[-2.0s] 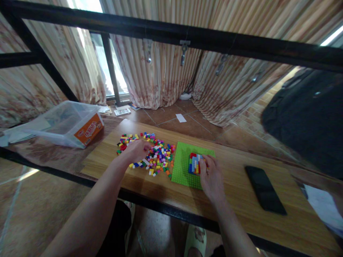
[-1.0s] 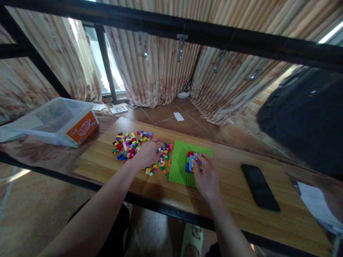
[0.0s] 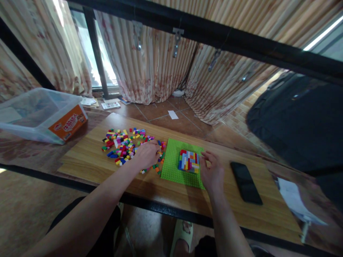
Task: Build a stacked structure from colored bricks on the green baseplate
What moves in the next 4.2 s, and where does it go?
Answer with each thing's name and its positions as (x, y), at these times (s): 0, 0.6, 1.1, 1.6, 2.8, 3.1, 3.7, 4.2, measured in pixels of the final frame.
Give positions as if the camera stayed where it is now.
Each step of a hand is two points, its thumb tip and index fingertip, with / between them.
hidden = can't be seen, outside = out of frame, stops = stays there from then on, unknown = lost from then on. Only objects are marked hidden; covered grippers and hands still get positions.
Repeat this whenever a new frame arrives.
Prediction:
small yellow brick: hidden (168, 153) (177, 162) (181, 163) (182, 153) (181, 154) (181, 154) hidden
left hand: (159, 153)/(159, 156) (169, 154)/(169, 157) (179, 162)/(177, 166) (181, 163)/(179, 167) (177, 163)/(183, 158) (177, 163)/(183, 159) (178, 164)/(182, 159) (176, 165)/(181, 160)
right hand: (202, 157)/(200, 154) (199, 159)/(194, 156) (179, 165)/(175, 162) (181, 164)/(178, 162) (185, 154)/(184, 156) stops

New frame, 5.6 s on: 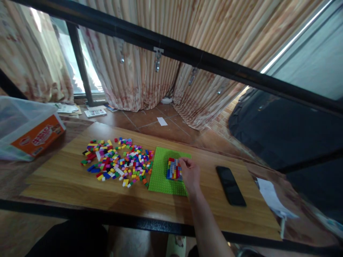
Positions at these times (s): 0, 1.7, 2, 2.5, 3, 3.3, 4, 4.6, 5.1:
long yellow brick: hidden hidden hidden hidden (158, 164) (166, 164) (167, 173) (192, 170) (187, 176)
right hand: (181, 160)/(178, 161) (179, 162)/(177, 163) (179, 162)/(176, 163) (178, 162)/(176, 164) (169, 164)/(165, 164) (167, 167)/(164, 166) (167, 170)/(165, 171) (191, 170)/(192, 168) (189, 178)/(188, 175)

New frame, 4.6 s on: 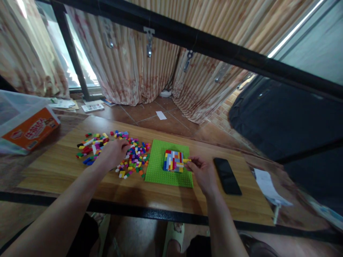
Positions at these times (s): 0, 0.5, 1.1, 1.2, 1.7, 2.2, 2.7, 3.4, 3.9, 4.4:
long yellow brick: (187, 161) (182, 167) stops
left hand: (130, 145)/(129, 150) (121, 147)/(126, 145) (123, 147)/(125, 146) (123, 147)/(124, 146) (122, 147)/(122, 149) (121, 148)/(120, 151) (118, 156)/(122, 157) (114, 158)/(117, 157) (115, 154)/(114, 158) (114, 154)/(117, 156)
right hand: (187, 161)/(188, 159) (185, 169)/(184, 166) (182, 169)/(181, 166) (182, 170)/(181, 167) (181, 162)/(184, 159) (178, 163)/(179, 162) (188, 156)/(186, 158) (200, 151)/(195, 152) (197, 152)/(193, 153) (190, 152)/(187, 155)

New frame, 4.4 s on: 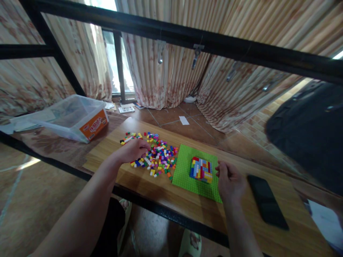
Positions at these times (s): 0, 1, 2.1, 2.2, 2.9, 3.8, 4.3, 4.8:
long white brick: hidden hidden hidden hidden (183, 168) (207, 179) stops
left hand: (148, 152)/(150, 154) (156, 150)/(156, 155) (157, 149)/(157, 148) (157, 150)/(158, 149) (182, 167)/(178, 167) unknown
right hand: (223, 163)/(217, 164) (214, 165)/(210, 167) (206, 167)/(203, 167) (204, 167)/(200, 167) (184, 171)/(179, 164) (212, 179)/(210, 178) (210, 179)/(209, 178) (208, 178)/(208, 177)

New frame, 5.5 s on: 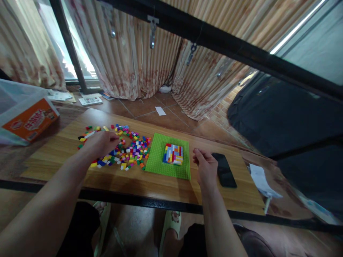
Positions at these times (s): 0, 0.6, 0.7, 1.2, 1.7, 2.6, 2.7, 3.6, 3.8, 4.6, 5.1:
small orange brick: (142, 165) (142, 165) (142, 167) (150, 166) (188, 162) (182, 164) stops
right hand: (197, 150)/(196, 151) (143, 169)/(144, 169) (143, 170)/(144, 169) (151, 166)/(148, 166) (188, 161)/(187, 158) (183, 165)/(182, 163) (183, 165)/(182, 163) (181, 159)/(181, 163) (180, 159)/(181, 164) (141, 169)/(141, 167) (142, 168)/(139, 168)

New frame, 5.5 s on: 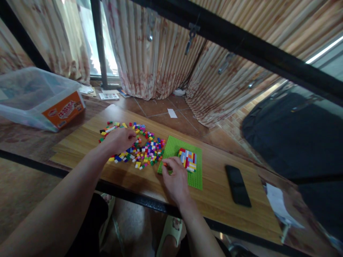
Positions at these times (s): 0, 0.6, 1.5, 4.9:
small orange brick: (165, 165) (183, 165) (182, 166) hidden
left hand: (137, 139)/(134, 143) (138, 139)/(136, 142) (137, 139)/(134, 144) (106, 145)/(113, 144)
right hand: (165, 166)/(160, 163) (184, 167)/(181, 160) (184, 166)/(181, 165) unknown

